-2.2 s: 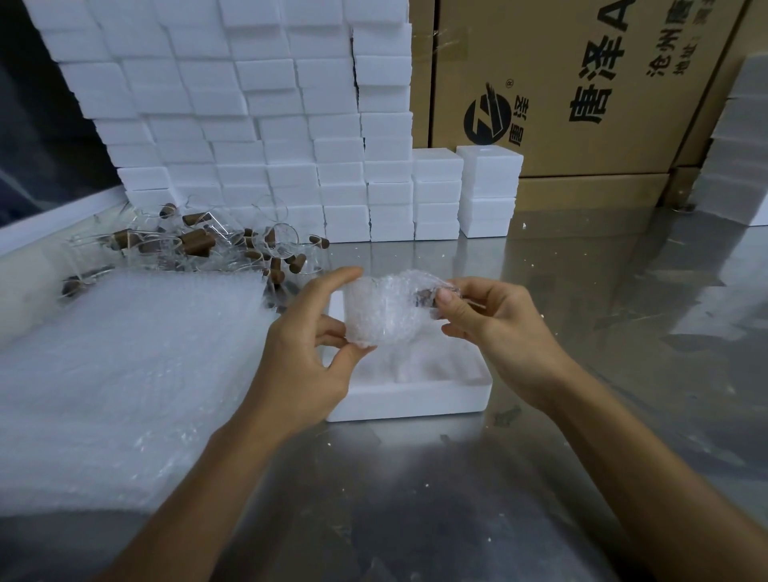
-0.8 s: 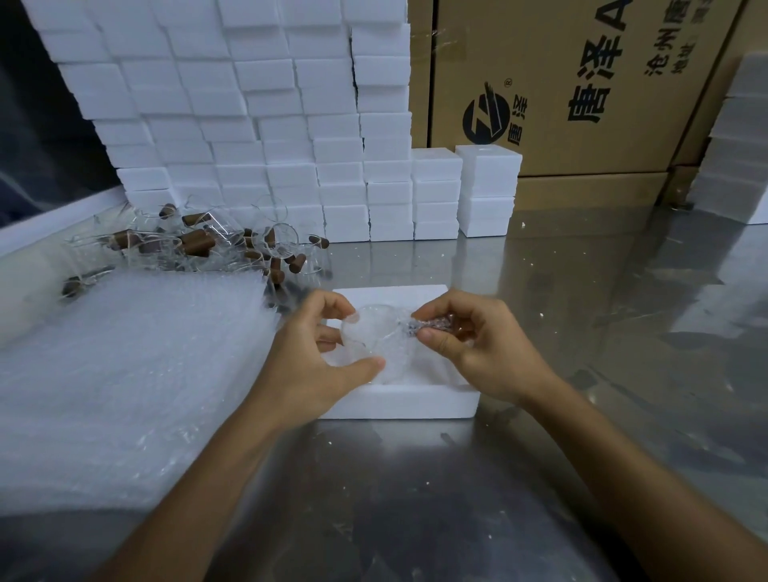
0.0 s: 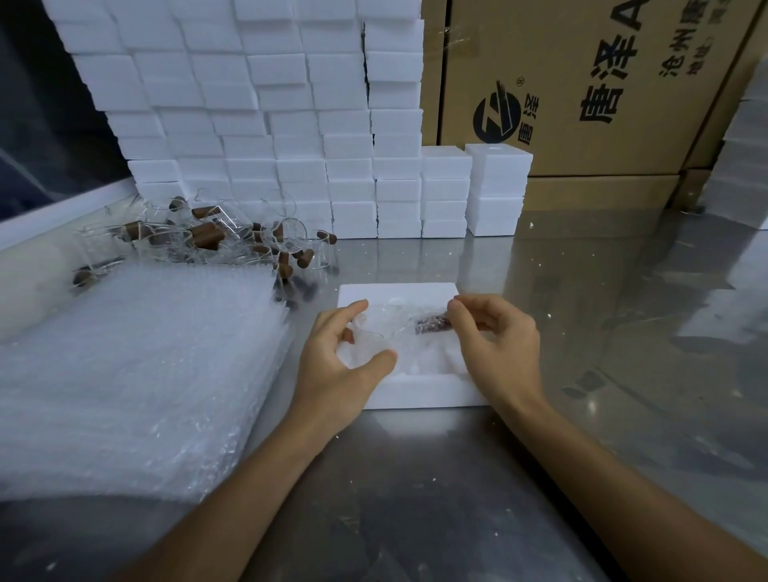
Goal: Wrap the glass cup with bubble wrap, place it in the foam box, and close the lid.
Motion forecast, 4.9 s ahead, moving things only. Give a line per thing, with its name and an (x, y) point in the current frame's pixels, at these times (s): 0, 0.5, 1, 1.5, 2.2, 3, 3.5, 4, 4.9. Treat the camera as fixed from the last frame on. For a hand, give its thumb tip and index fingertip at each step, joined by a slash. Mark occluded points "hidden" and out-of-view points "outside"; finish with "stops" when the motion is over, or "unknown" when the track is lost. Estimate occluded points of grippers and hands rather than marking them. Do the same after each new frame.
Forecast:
white foam box base: (418, 379) (418, 379) (418, 379) (418, 379) (418, 379) (418, 379) (418, 379) (409, 388) (401, 389)
white foam box lid: (398, 294) (398, 294) (398, 294) (398, 294) (409, 276) (411, 320) (404, 329) stops
left hand: (387, 350)/(370, 300) (383, 365)/(361, 314) (381, 356)/(366, 306) (366, 322)/(348, 298) (317, 279)/(330, 274) (354, 308)/(331, 317) (355, 323)/(337, 300) (363, 317)/(359, 289) (360, 320)/(359, 294)
right hand: (453, 303)/(450, 303) (431, 318)/(434, 313) (436, 325)/(435, 324) (454, 296)/(456, 284) (500, 262)/(484, 259) (483, 308)/(471, 295) (474, 322)/(466, 310) (442, 335)/(452, 301) (446, 386)/(451, 306)

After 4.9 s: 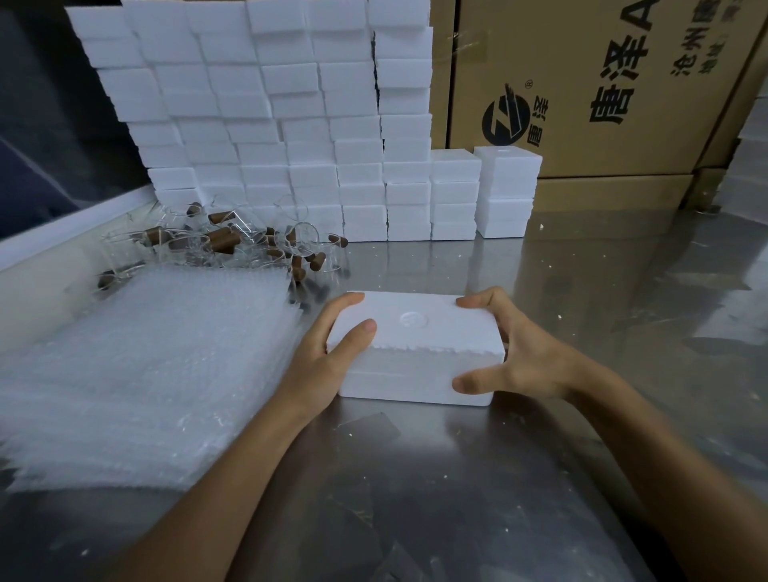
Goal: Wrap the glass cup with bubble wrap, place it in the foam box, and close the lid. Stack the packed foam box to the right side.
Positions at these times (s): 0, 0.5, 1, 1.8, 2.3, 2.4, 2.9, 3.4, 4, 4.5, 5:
white foam box base: (414, 386) (415, 387) (414, 374) (384, 364) (412, 315) (411, 311) (424, 306) (411, 309) (413, 296) (509, 158) hidden
white foam box lid: (415, 330) (416, 331) (412, 322) (379, 303) (424, 280) (423, 279) (434, 278) (421, 278) (424, 269) (523, 133) hidden
left hand: (372, 321)/(371, 296) (376, 330)/(371, 301) (372, 311)/(349, 288) (372, 293)/(371, 309) (394, 293)/(411, 307) (396, 285)/(424, 301) (417, 276)/(446, 281) (398, 275)/(436, 284) (387, 266)/(426, 277) (460, 335)/(457, 340) unknown
right hand: (457, 386)/(461, 307) (463, 384)/(458, 306) (456, 376)/(455, 307) (408, 388)/(405, 299) (420, 353)/(455, 275) (421, 352)/(458, 273) (431, 355)/(462, 280) (412, 358)/(454, 290) (430, 351)/(453, 274) (517, 205)/(551, 141) unknown

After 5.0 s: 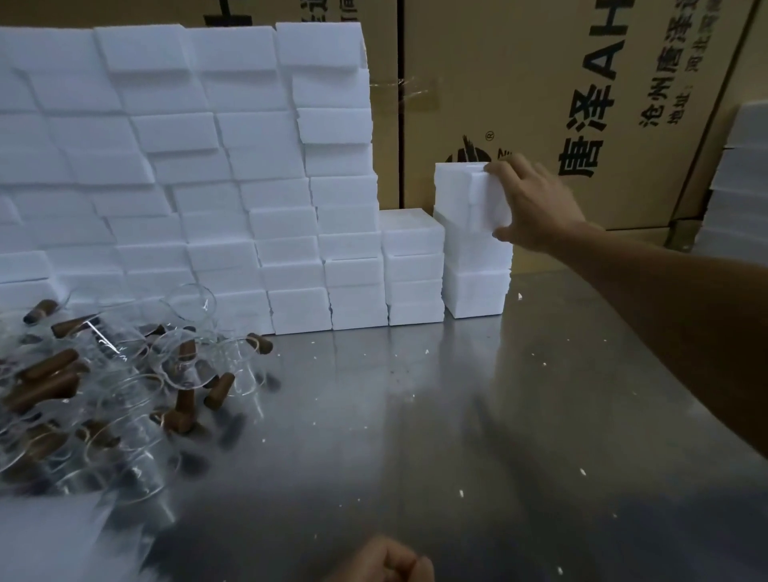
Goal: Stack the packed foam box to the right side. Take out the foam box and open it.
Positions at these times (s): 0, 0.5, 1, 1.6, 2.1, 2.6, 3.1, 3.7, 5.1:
white foam box base: (413, 266) (413, 266) (413, 266) (413, 266) (413, 266) (413, 266) (413, 266) hidden outside
white foam box lid: (412, 230) (412, 230) (412, 230) (412, 230) (412, 230) (412, 230) (412, 230) hidden outside

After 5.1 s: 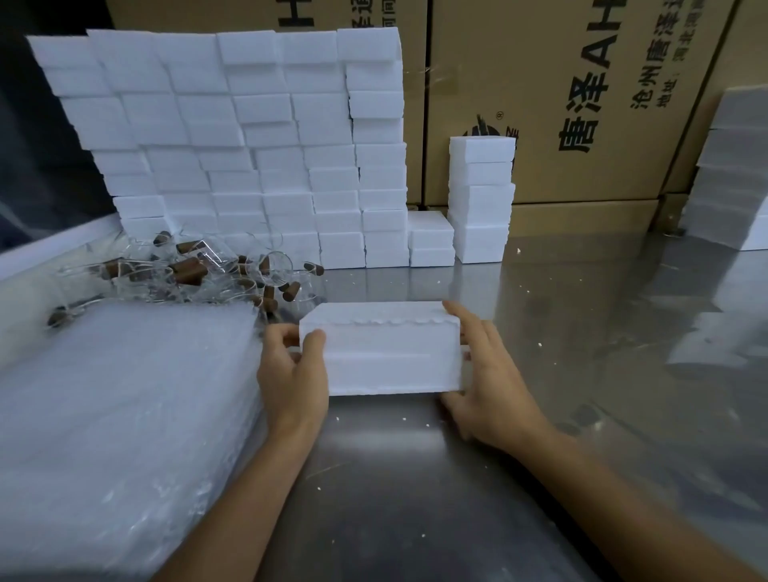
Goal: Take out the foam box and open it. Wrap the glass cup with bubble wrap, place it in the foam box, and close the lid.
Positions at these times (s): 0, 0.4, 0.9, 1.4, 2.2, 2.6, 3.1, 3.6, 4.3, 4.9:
white foam box base: (386, 373) (374, 407) stops
white foam box lid: (382, 329) (401, 320) (397, 334) (364, 335) (358, 332) stops
glass cup with wooden handle: (277, 271) (277, 271) (277, 271) (277, 271) (279, 269) (274, 267) (292, 226) (369, 287) (393, 342) (379, 356)
left hand: (318, 326)/(308, 332) (349, 335)/(342, 332) (354, 344)/(341, 323) (317, 341)/(318, 331) (322, 340)/(320, 338) (321, 337)/(320, 340) (324, 339)/(323, 338) (312, 321)/(316, 329) (408, 374)/(388, 303) (388, 395)/(378, 318)
right hand: (438, 383)/(443, 302) (448, 349)/(465, 291) (439, 345)/(446, 329) (403, 339)/(414, 327) (248, 272)/(290, 245) (248, 273)/(278, 253) (266, 237)/(292, 203) (372, 286)/(379, 302) (413, 346)/(418, 303) (390, 387)/(395, 316)

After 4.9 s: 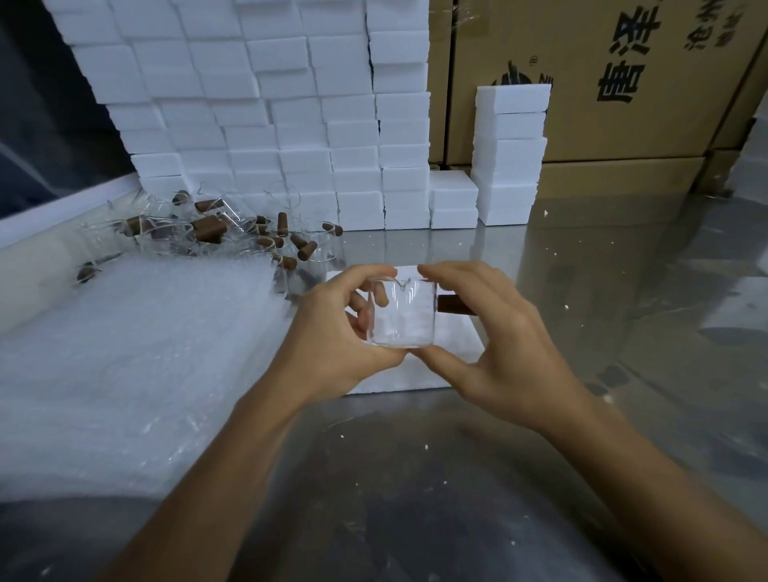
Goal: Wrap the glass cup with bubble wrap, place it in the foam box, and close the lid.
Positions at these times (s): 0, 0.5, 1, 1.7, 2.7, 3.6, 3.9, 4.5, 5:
glass cup with wooden handle: (402, 312) (422, 301) (431, 288) (496, 267) (506, 264) (493, 275) (493, 259) (451, 279) (469, 277)
bubble wrap bag: hidden (150, 343) (125, 316) (318, 247) (337, 287) (367, 270) (373, 248) (360, 244) (377, 243)
left hand: (412, 349)/(402, 270) (351, 287)/(364, 220) (218, 306)/(213, 298) (336, 305)/(363, 257) (420, 311)/(382, 307) (355, 297)/(343, 317) (347, 284)/(362, 262) (389, 301)/(376, 292) (406, 321)/(417, 240)
right hand: (414, 341)/(420, 268) (427, 337)/(437, 270) (429, 328)/(451, 260) (449, 294)/(499, 298) (500, 247)/(492, 289) (496, 247)/(479, 285) (499, 236)/(470, 263) (468, 254)/(429, 286) (487, 246)/(441, 265)

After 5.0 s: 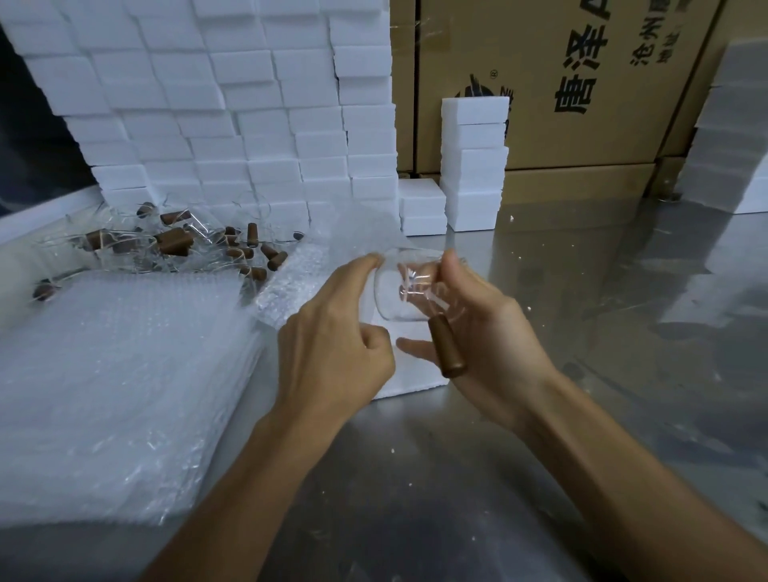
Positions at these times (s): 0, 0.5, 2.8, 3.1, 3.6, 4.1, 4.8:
glass cup with wooden handle: (414, 284) (423, 274) (356, 314) (304, 303) (327, 271) (386, 306) (369, 310)
bubble wrap bag: (330, 254) (357, 234) (429, 319) (367, 269) (373, 211) (438, 226) (419, 236)
left hand: (369, 328)/(377, 249) (389, 361)/(433, 257) (385, 281)/(365, 270) (313, 250)/(315, 253) (334, 258)/(326, 257) (401, 299)/(398, 283) (395, 298)/(393, 292)
right hand: (438, 254)/(397, 273) (421, 274)/(393, 271) (394, 304)/(379, 274) (431, 282)/(405, 262) (450, 264)/(442, 268) (433, 271)/(440, 283) (504, 232)/(494, 259)

